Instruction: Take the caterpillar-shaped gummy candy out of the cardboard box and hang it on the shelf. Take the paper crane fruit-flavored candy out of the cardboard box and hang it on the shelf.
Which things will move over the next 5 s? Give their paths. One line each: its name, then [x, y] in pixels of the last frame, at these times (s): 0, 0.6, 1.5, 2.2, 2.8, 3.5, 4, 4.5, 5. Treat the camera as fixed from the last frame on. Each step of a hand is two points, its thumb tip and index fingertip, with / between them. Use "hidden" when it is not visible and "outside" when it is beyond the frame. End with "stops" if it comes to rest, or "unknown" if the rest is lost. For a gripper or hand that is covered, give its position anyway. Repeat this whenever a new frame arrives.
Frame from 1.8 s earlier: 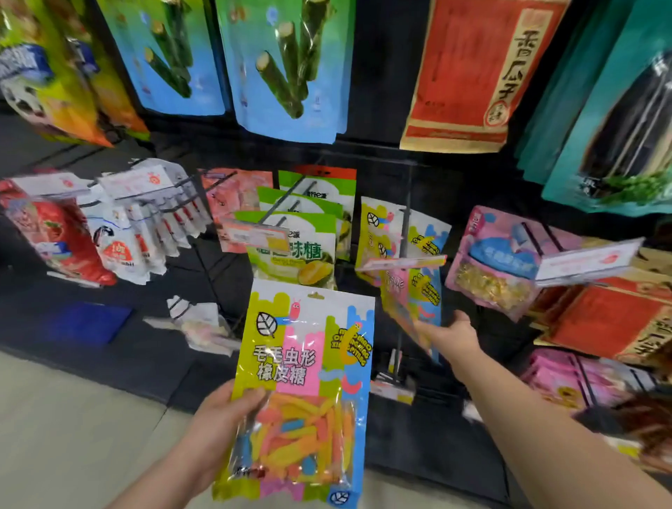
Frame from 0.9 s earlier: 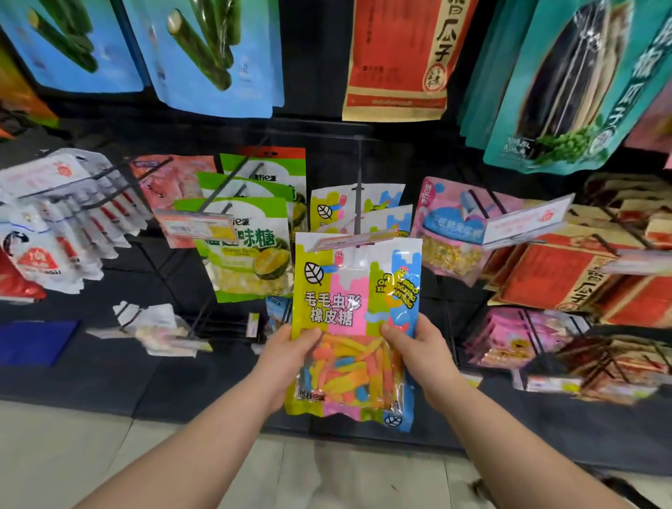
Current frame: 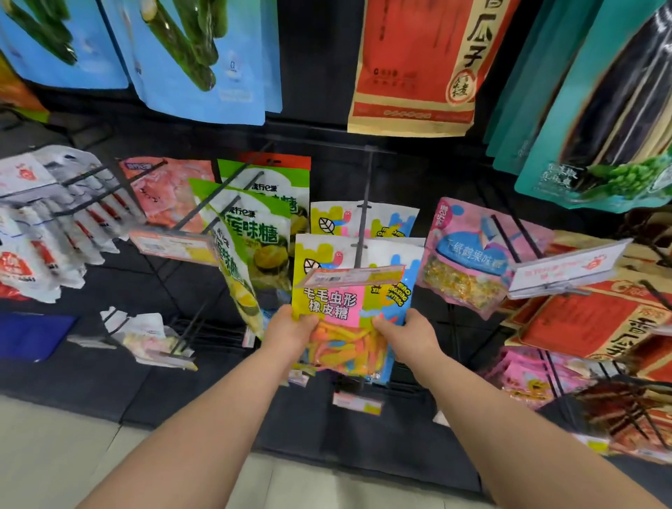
yellow caterpillar gummy bag: [350, 320] [355, 286] stops
left hand: [315, 314]/[316, 315] [333, 365]/[323, 302] outside unknown
right hand: [375, 316]/[385, 315] [393, 365]/[408, 314] unknown

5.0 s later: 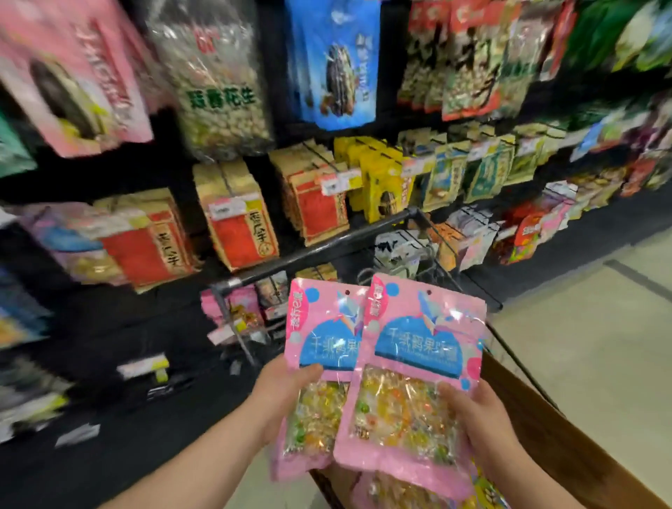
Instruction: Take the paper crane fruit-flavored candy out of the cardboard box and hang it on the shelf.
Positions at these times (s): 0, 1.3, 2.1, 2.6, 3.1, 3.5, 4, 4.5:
pink paper crane candy bag: [413, 383] outside outside outside outside stops
pink paper crane candy bag: [320, 378] outside outside outside outside [28, 328] [24, 326] [35, 317]
left hand: [323, 372]/[321, 357] outside outside outside outside outside outside/[3, 319] [8, 318]/[9, 312]
right hand: [435, 389]/[438, 379] [29, 332]/[51, 322] [53, 308]/[66, 301] [62, 284]/[84, 280] [70, 287]/[86, 292] [57, 293]/[65, 290] [47, 289]/[52, 284] [56, 279]/[63, 277]

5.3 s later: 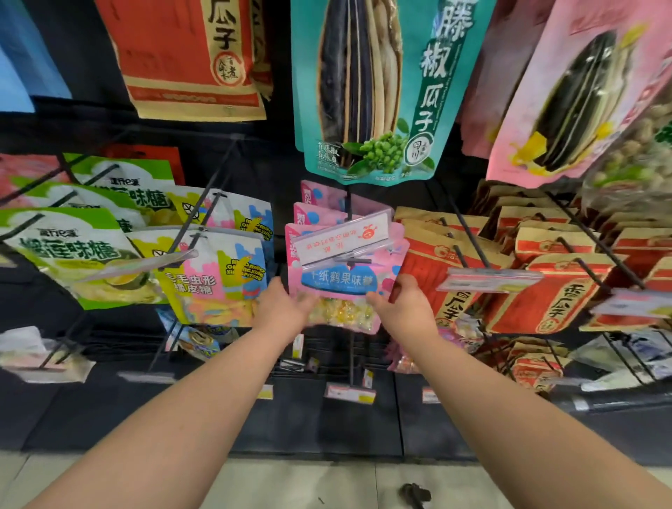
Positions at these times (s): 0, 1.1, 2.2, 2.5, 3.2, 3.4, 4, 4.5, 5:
left hand: [316, 294]/[295, 290] outside outside outside outside outside outside outside outside
right hand: [369, 288]/[389, 284] outside outside outside outside outside outside outside outside

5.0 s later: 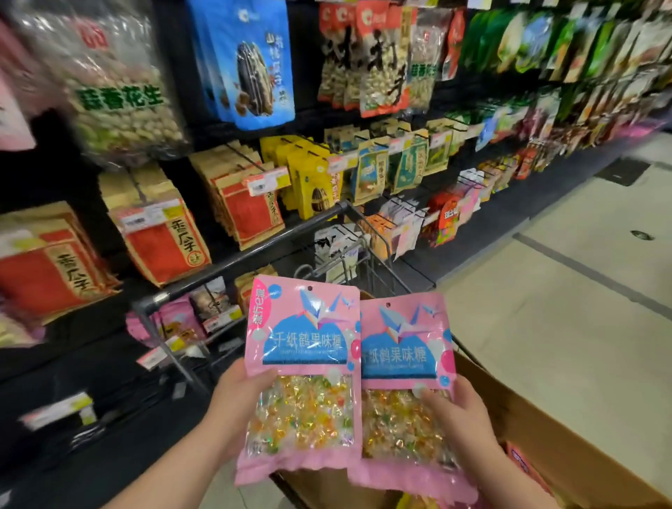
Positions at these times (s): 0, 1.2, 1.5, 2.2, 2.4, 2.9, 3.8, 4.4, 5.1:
pink paper crane candy bag: [302, 378] outside outside outside outside outside outside outside outside
pink paper crane candy bag: [407, 390] outside outside outside outside outside outside outside hidden
left hand: [278, 372]/[282, 362] outside outside outside outside outside outside outside outside
right hand: [414, 388]/[425, 377] outside outside outside outside outside/[6, 321] outside outside outside

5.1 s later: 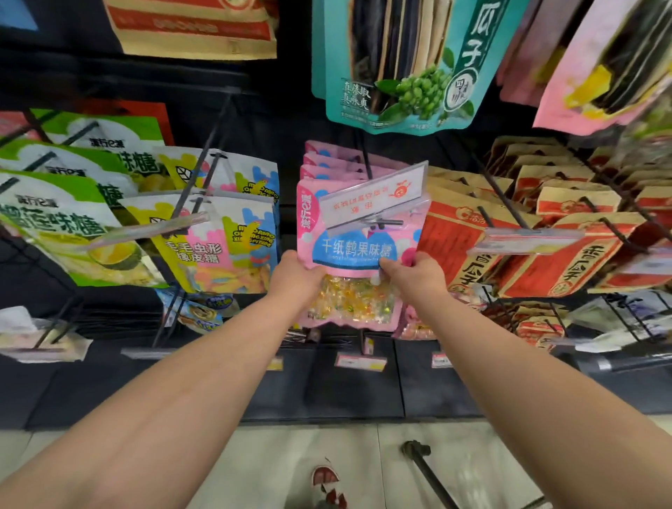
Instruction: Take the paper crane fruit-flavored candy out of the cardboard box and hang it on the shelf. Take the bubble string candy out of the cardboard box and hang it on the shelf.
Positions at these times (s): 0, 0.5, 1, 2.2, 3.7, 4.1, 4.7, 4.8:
pink paper crane candy bag: [357, 257] [357, 235] stops
left hand: [323, 265]/[310, 263] [330, 330]/[314, 262] [358, 478]/[350, 368] outside outside outside outside outside
right hand: [380, 256]/[397, 263] [384, 330]/[403, 272] [434, 498]/[461, 404] outside outside outside outside outside

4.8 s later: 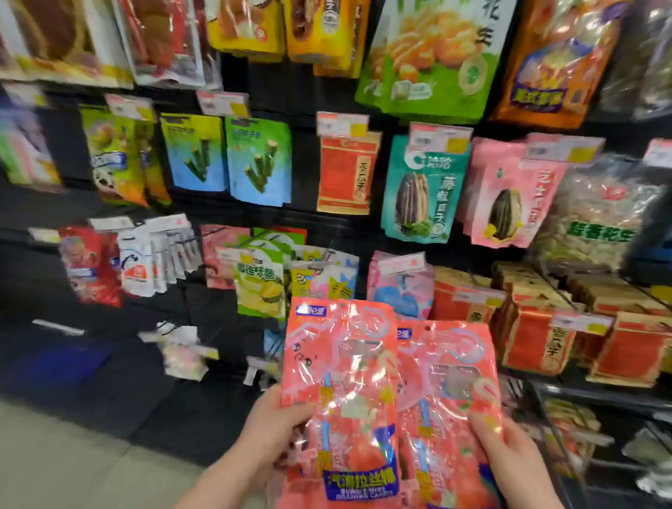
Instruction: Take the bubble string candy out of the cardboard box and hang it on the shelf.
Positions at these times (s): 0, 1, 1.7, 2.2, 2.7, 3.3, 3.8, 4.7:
red bubble string candy bag: [341, 401] [5, 348] [75, 304] [72, 292] [72, 290] [79, 291] [110, 294] [141, 274]
red bubble string candy bag: [446, 418] [43, 293] [100, 236] [80, 233] [61, 230] [117, 243] [107, 216] [107, 216]
left hand: [319, 415]/[314, 403] outside [57, 322]/[58, 318] [64, 310]/[60, 308] [65, 305]/[64, 303] [71, 306]/[72, 303] [102, 313]/[107, 306] [148, 295]/[154, 291]
right hand: [464, 419]/[460, 420] [187, 304]/[177, 312] [187, 275]/[182, 278] [188, 275]/[190, 280] [188, 278]/[183, 280] [211, 271]/[211, 281] [191, 278]/[203, 283] [179, 283]/[177, 281]

